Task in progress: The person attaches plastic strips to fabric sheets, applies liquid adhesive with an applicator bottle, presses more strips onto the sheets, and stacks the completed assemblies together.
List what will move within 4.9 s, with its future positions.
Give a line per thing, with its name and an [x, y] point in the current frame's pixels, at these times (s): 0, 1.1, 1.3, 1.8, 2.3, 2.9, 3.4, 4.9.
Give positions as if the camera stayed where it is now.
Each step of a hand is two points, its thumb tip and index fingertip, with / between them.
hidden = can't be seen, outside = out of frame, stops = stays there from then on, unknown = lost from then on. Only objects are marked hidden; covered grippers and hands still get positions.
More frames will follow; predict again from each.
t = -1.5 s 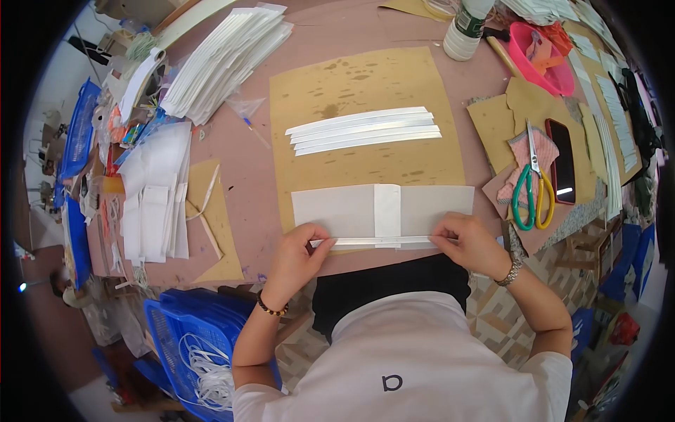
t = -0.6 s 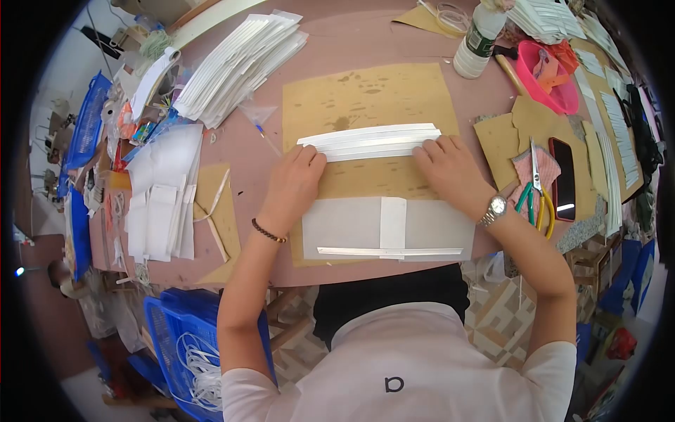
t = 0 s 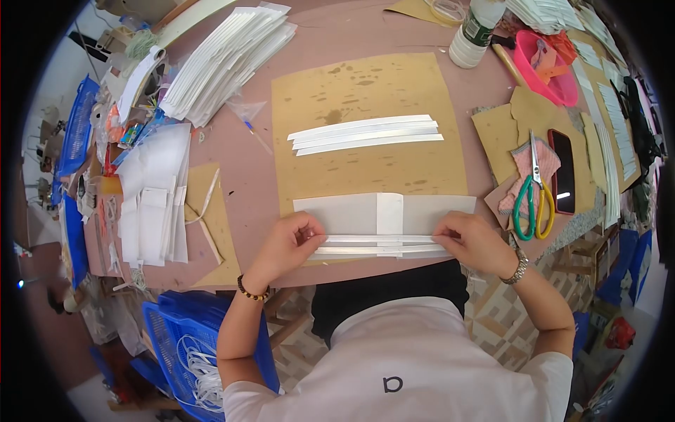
white plastic strip: [369, 141] [369, 138] [368, 165] [381, 232] [382, 232] [387, 233] stops
white plastic strip: [366, 135] [366, 135] [366, 135] [366, 135] [366, 135] [364, 139] [383, 222] [387, 224]
white plastic strip: [364, 129] [364, 129] [364, 129] [364, 129] [364, 129] [364, 129] [364, 129] [382, 209]
left hand: [322, 240]/[319, 239] [310, 160]/[315, 152] [309, 177]/[312, 172] [324, 233]/[320, 231] [327, 231]/[323, 231] [308, 153]/[313, 145] [328, 223]/[326, 221] [326, 204]/[325, 204]
right hand: [441, 241]/[443, 238] [429, 155]/[420, 141] [438, 168]/[434, 159] [440, 230]/[443, 227] [440, 231]/[443, 228] [427, 152]/[417, 138] [445, 219]/[445, 217] [440, 209]/[441, 205]

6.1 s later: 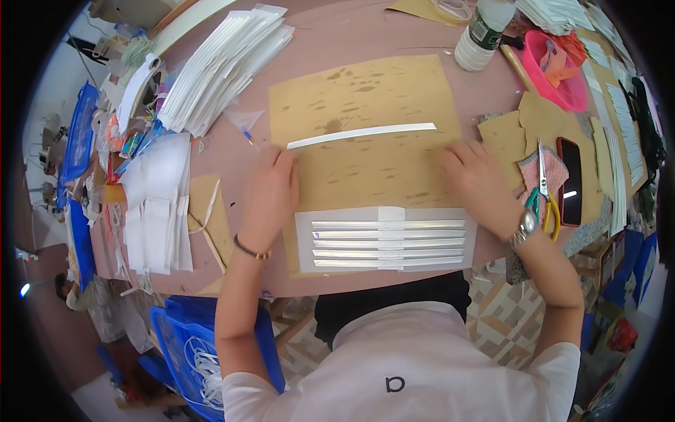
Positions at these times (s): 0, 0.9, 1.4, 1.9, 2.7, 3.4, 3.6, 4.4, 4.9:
white plastic strip: [361, 132] [386, 216] stops
left hand: [292, 172]/[290, 165] [328, 218]/[326, 217] [327, 215]/[323, 216] [327, 216]/[319, 214] [394, 258]/[390, 216] [395, 258]/[389, 217] unknown
right hand: [449, 177]/[445, 161] [450, 217]/[453, 212] [448, 215]/[451, 211] [457, 216]/[463, 209] [463, 274]/[462, 254] [458, 274]/[458, 254] [456, 273]/[458, 253] unknown

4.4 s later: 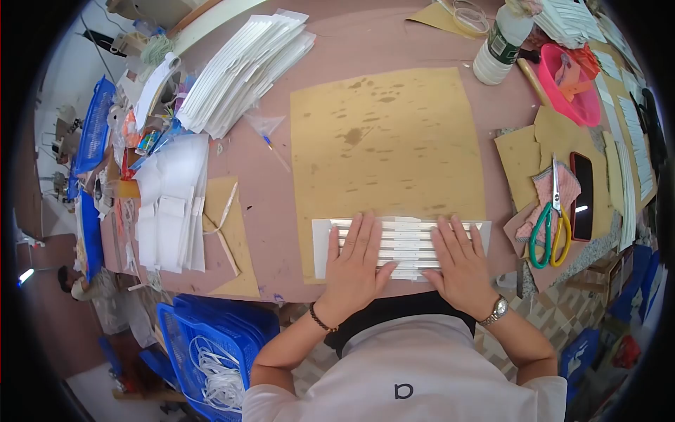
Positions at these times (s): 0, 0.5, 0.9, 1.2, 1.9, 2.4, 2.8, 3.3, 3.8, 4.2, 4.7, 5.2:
white plastic strip: [403, 273] [403, 273] [403, 273] [403, 273] [403, 273] [401, 260] [361, 216] hidden hidden hidden hidden hidden
white plastic strip: [403, 264] [403, 264] [403, 264] [403, 264] [403, 264] [402, 259] [355, 213] hidden hidden hidden hidden hidden
white plastic strip: [403, 254] [403, 254] [403, 254] [403, 254] [403, 254] [403, 250] [349, 200] hidden hidden hidden hidden hidden
white plastic strip: [403, 245] [403, 245] [403, 245] [403, 245] [403, 245] [404, 240] [346, 187] hidden hidden hidden hidden hidden
white plastic strip: [403, 235] [403, 235] [403, 235] [403, 235] [403, 235] [404, 231] [341, 174] hidden hidden hidden hidden hidden
white plastic strip: [403, 226] [403, 226] [403, 226] [403, 226] [403, 226] [406, 220] [338, 161] hidden hidden hidden hidden hidden
translucent white fabric sheet: [403, 249] [403, 249] [403, 249] [403, 249] [403, 249] [401, 244] [347, 192] [226, 67] [236, 63] [240, 63] [231, 60] hidden
stack of white sheets with strips: [241, 72] [241, 72] [241, 72] [241, 72] [241, 72] [241, 72] [241, 72] [241, 72] [246, 70] [246, 70] [237, 63] [250, 43]
left hand: [392, 266]/[375, 223] [387, 265]/[363, 223] [387, 265]/[364, 223] [380, 263]/[354, 221] [304, 246]/[287, 223] [343, 231]/[327, 214] [263, 201]/[260, 189] [178, 95]/[179, 96] [227, 43]/[219, 58] [231, 52]/[239, 71] [225, 40]/[237, 59] [239, 5]/[245, 30]

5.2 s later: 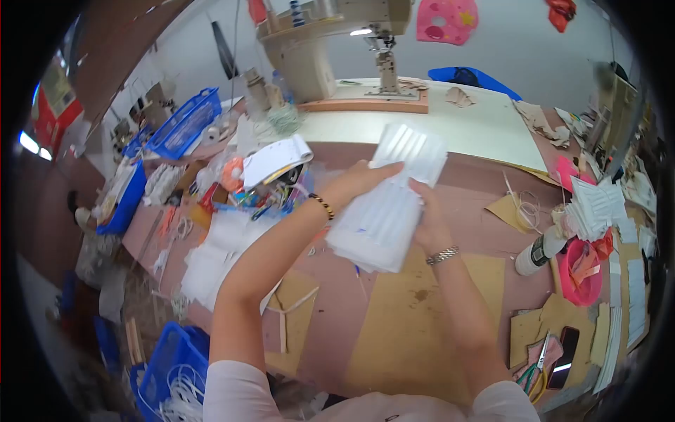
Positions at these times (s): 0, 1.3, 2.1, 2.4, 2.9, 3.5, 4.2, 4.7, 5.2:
stack of white sheets with strips: [388, 198] [434, 286] [424, 317] [424, 322] [446, 340] [453, 357] [436, 365] [444, 384] [451, 349]
thin rubber band: hidden [368, 257] [368, 292] [376, 288] [396, 318] [406, 340] [407, 280] [443, 367] [451, 370]
left hand: [397, 167]/[383, 178] [376, 260]/[376, 250] [353, 287]/[355, 293] [363, 280]/[373, 276] [397, 301]/[426, 301] [419, 327]/[436, 327] [432, 279]/[434, 282] [403, 410]/[477, 369] [426, 401]/[441, 385]
right hand: [412, 180]/[399, 177] [471, 288]/[449, 281] [452, 317]/[427, 311] [456, 328]/[432, 317] [478, 359]/[455, 343] [481, 361]/[458, 351] [455, 373]/[438, 356] [452, 366]/[434, 360] [471, 348]/[447, 345]

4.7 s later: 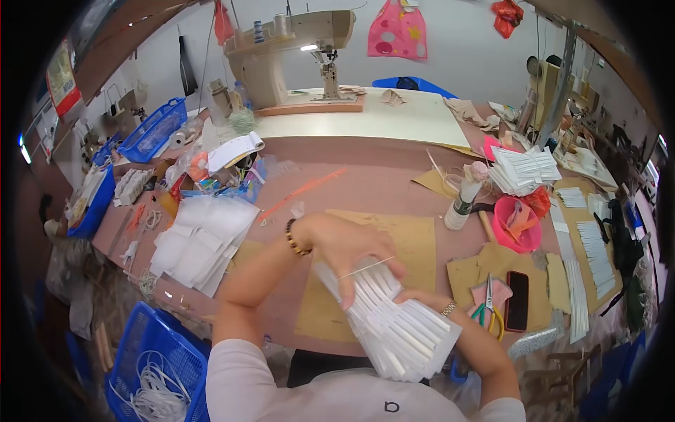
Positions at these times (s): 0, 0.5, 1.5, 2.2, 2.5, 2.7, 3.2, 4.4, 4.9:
stack of white sheets with strips: [388, 319] [394, 290] [405, 285] [386, 273] [375, 271] [376, 270] [365, 273] [389, 240] [383, 210]
thin rubber band: [366, 267] [385, 291] [375, 278] [370, 287] [366, 291] [368, 292] [370, 291] [363, 242] [343, 222]
left hand: [337, 311]/[403, 276] [368, 324]/[380, 309] [358, 294]/[363, 285] [359, 293]/[350, 273] [359, 256]/[357, 247] [365, 253]/[360, 243] [371, 251]/[360, 243] [333, 259]/[350, 260] [307, 206]/[325, 203]
right hand: [392, 302]/[378, 305] [406, 282]/[386, 286] [399, 289]/[395, 273] [385, 261]/[396, 243] [383, 265]/[391, 244] [381, 259]/[389, 243] [375, 258]/[388, 240] [431, 249]/[422, 245] [526, 173]/[527, 183]

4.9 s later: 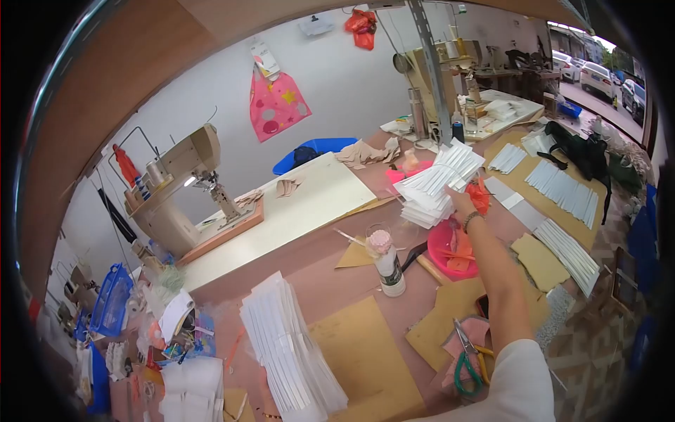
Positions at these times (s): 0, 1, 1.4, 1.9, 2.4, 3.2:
stack of white sheets with strips: [290, 353] [303, 211] [312, 211] [302, 205] [298, 203] [308, 206]
banded bundle of white sheets: [438, 184] [433, 180] [445, 172] [378, 160] [334, 193] [344, 190]
thin rubber band: [287, 349] [299, 197] [300, 199] [301, 193] [298, 190] hidden
left hand: [247, 353]/[263, 340] [289, 204]/[290, 212] [302, 219]/[285, 214] [297, 221]/[288, 212] [296, 215]/[289, 209] [319, 350]/[313, 342]
right hand: [443, 185]/[452, 190] [442, 192]/[457, 187] [458, 187]/[473, 180] [404, 166]/[392, 165] [349, 185]/[347, 187] [456, 264]/[451, 263]

